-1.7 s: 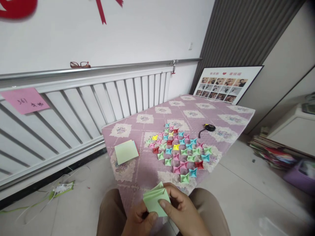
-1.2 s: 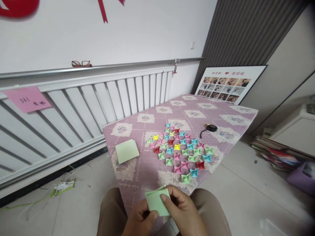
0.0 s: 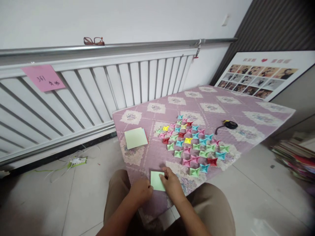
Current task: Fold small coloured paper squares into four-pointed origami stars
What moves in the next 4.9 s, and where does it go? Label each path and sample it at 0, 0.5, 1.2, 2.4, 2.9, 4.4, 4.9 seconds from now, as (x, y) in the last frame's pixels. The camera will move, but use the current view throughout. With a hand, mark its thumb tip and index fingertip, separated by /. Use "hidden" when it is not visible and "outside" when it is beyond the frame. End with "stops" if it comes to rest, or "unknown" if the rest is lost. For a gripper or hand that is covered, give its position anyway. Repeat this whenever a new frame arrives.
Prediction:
left hand: (151, 187)/(150, 190) (151, 186)/(152, 183) (152, 192)/(158, 186) (150, 195)/(156, 187) (148, 196)/(154, 190) (151, 178)/(151, 175) (153, 179)/(156, 173)
right hand: (161, 174)/(161, 171) (162, 175)/(160, 171) (161, 174)/(161, 171) (158, 200)/(156, 190) (161, 200)/(161, 189) (150, 200)/(149, 186) (155, 208)/(153, 195)

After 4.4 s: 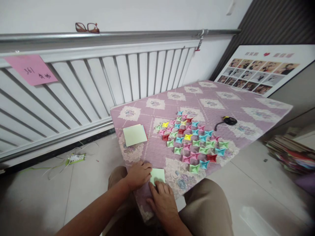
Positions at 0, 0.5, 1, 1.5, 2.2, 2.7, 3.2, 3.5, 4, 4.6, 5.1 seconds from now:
left hand: (151, 175)/(151, 172) (153, 176)/(156, 170) (155, 181)/(154, 175) (155, 181)/(155, 171) (154, 181)/(152, 175) (151, 176)/(152, 175) (150, 176)/(150, 177) (149, 178)/(149, 179) (149, 179)/(148, 180) (149, 184)/(153, 180) (150, 187)/(152, 183)
right hand: (150, 196)/(149, 183) (156, 205)/(153, 192) (160, 178)/(161, 165) (161, 178)/(159, 168) (162, 179)/(163, 179) (161, 178)/(162, 178) (162, 180)/(162, 182) (162, 181)/(161, 185) (162, 184)/(159, 184) (164, 187)/(159, 184) (156, 190)/(152, 181)

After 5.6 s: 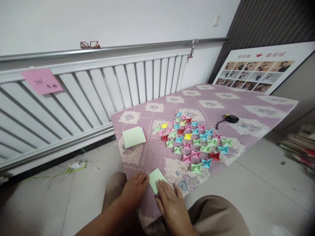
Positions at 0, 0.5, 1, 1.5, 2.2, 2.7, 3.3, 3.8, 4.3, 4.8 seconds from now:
left hand: (144, 185)/(149, 178) (138, 186)/(148, 177) (149, 180)/(147, 177) (154, 187)/(159, 183) (155, 187)/(156, 185) (153, 186)/(156, 185) (152, 186)/(158, 182) (153, 187)/(158, 183) (153, 192)/(157, 186) (151, 200)/(156, 191)
right hand: (158, 195)/(155, 184) (166, 196)/(163, 185) (163, 181)/(163, 176) (163, 181)/(162, 176) (162, 178)/(162, 180) (164, 181)/(164, 184) (165, 185)/(162, 186) (165, 188)/(161, 185) (160, 192)/(156, 184) (156, 197)/(154, 183)

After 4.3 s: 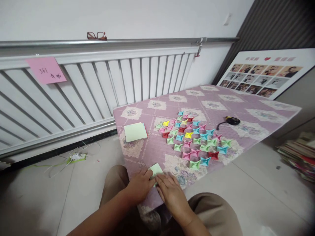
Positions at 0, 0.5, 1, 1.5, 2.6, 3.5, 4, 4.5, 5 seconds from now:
folded light green paper: (156, 172) (155, 172) (157, 174) (157, 174) (156, 175) (158, 180) (157, 180) stops
left hand: (152, 185)/(156, 179) (150, 192)/(155, 184) (149, 188)/(156, 184) (148, 178)/(154, 171) (151, 175)/(152, 170) (154, 178)/(153, 180) (151, 183)/(152, 183) (151, 180)/(150, 182) (152, 177)/(149, 179)
right hand: (159, 185)/(155, 178) (154, 189)/(153, 177) (163, 190)/(161, 180) (164, 176)/(164, 172) (163, 176)/(163, 175) (164, 180)/(162, 181) (166, 185)/(163, 184) (164, 181)/(164, 183) (164, 179)/(167, 184)

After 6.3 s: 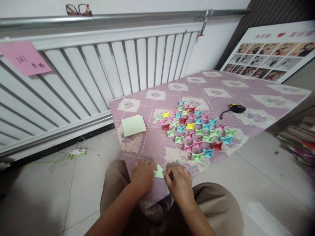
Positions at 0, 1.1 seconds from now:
right hand: (166, 171)/(169, 175) (160, 181)/(156, 177)

